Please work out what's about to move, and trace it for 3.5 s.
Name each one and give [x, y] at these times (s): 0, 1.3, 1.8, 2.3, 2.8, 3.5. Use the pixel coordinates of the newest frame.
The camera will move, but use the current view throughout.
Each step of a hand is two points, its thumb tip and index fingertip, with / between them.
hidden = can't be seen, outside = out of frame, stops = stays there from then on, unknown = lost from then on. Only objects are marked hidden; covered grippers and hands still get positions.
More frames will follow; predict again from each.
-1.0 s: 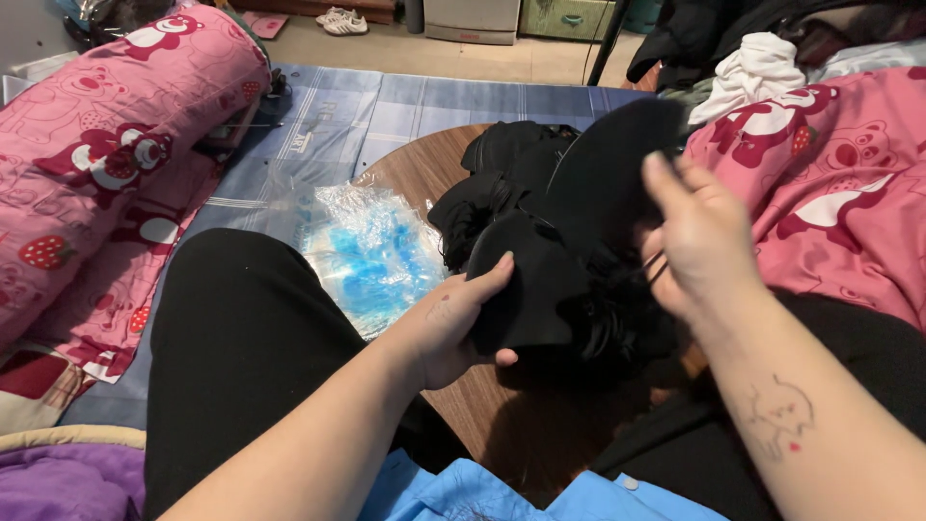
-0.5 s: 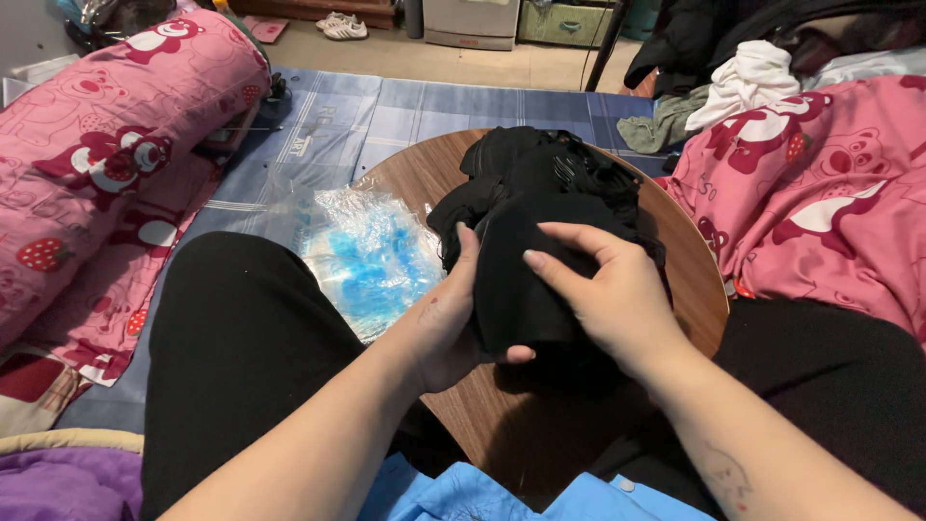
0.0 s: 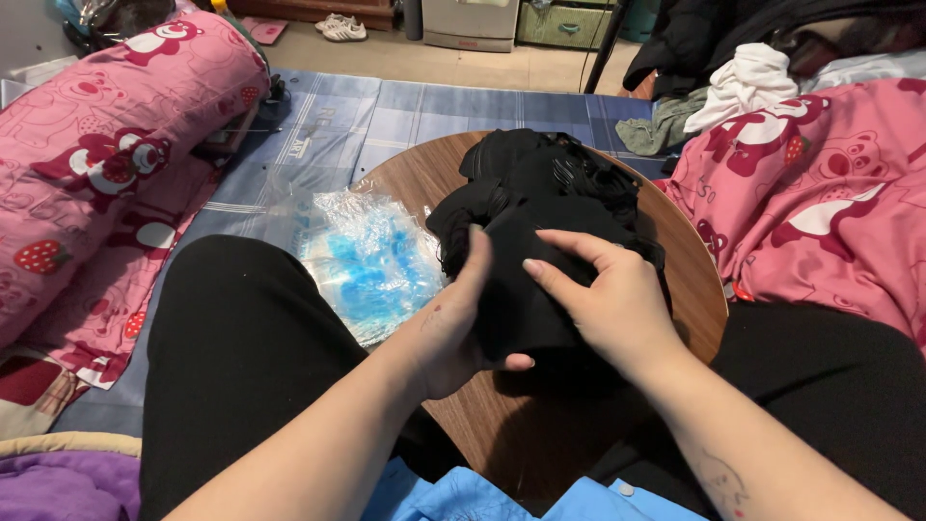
stack of black fabric pads: [527, 301] [516, 272] [526, 286] [541, 306] [539, 310] [527, 311]
black fabric pad: hidden hidden hidden [570, 230] [559, 251] [536, 279]
left hand: [485, 221]/[534, 266] [493, 227]/[507, 267] [512, 250]/[512, 297] [541, 272]/[533, 308] [535, 266]/[534, 300] [514, 257]/[529, 290]
right hand: [532, 264]/[537, 230] [586, 263]/[592, 218] [603, 206]/[592, 189] [550, 249]/[562, 211] [578, 229]/[572, 217] [531, 261]/[547, 226]

